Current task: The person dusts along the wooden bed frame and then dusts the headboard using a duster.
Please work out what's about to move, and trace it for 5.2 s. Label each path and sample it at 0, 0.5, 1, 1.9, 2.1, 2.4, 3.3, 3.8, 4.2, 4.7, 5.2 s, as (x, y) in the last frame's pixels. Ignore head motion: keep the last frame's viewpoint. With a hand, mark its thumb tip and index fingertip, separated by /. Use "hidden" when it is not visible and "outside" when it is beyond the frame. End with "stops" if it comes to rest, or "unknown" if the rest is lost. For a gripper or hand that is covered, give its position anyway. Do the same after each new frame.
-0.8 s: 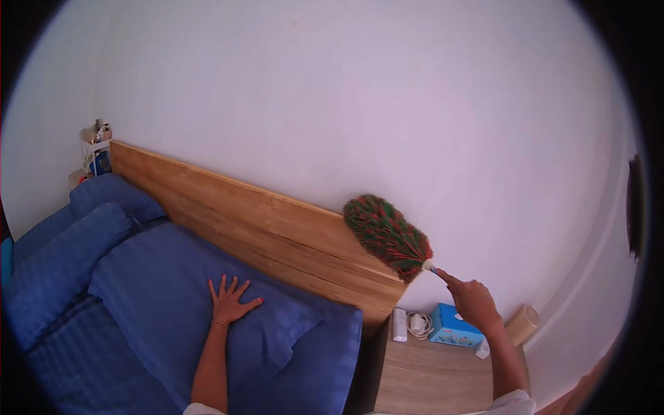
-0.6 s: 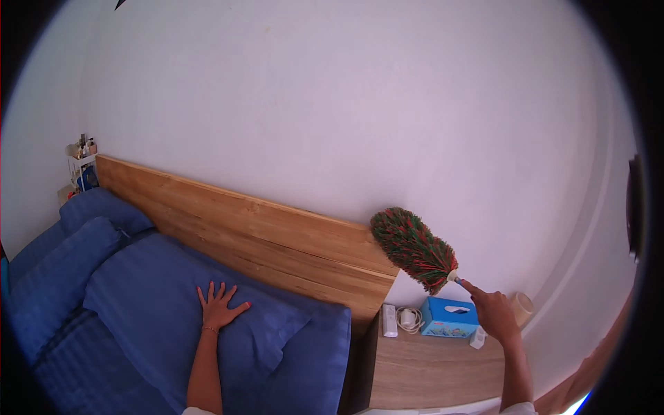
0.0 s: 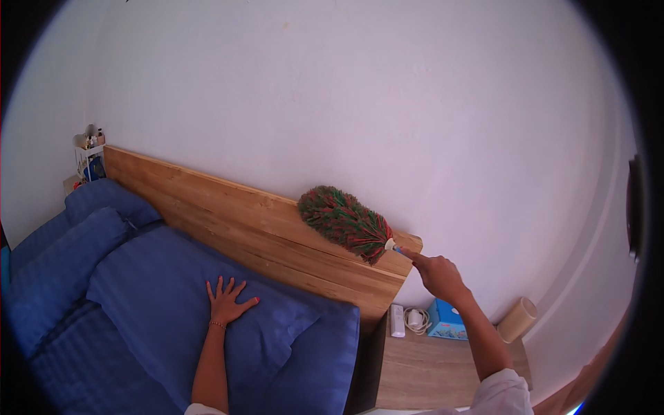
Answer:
red and green duster: (348, 223) (442, 248) (279, 197) (236, 183) (290, 198) (376, 224) (195, 175) (204, 229) (173, 199) (165, 191) (203, 219)
right hand: (423, 265)/(411, 248) (501, 285)/(490, 270) (347, 212)/(332, 201) (293, 187)/(280, 181) (365, 205)/(347, 196) (454, 234)/(439, 225) (231, 181)/(222, 174) (237, 213)/(224, 216) (211, 209)/(201, 205) (200, 201)/(192, 194) (248, 210)/(236, 208)

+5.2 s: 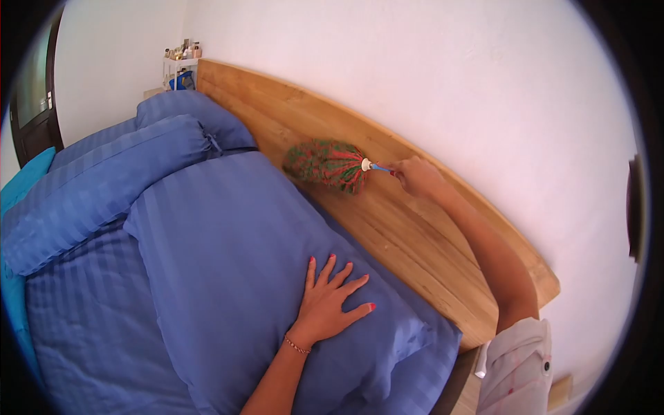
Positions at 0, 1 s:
red and green duster: (328, 165) (406, 265)
right hand: (401, 175)/(382, 165) (492, 286)/(474, 268)

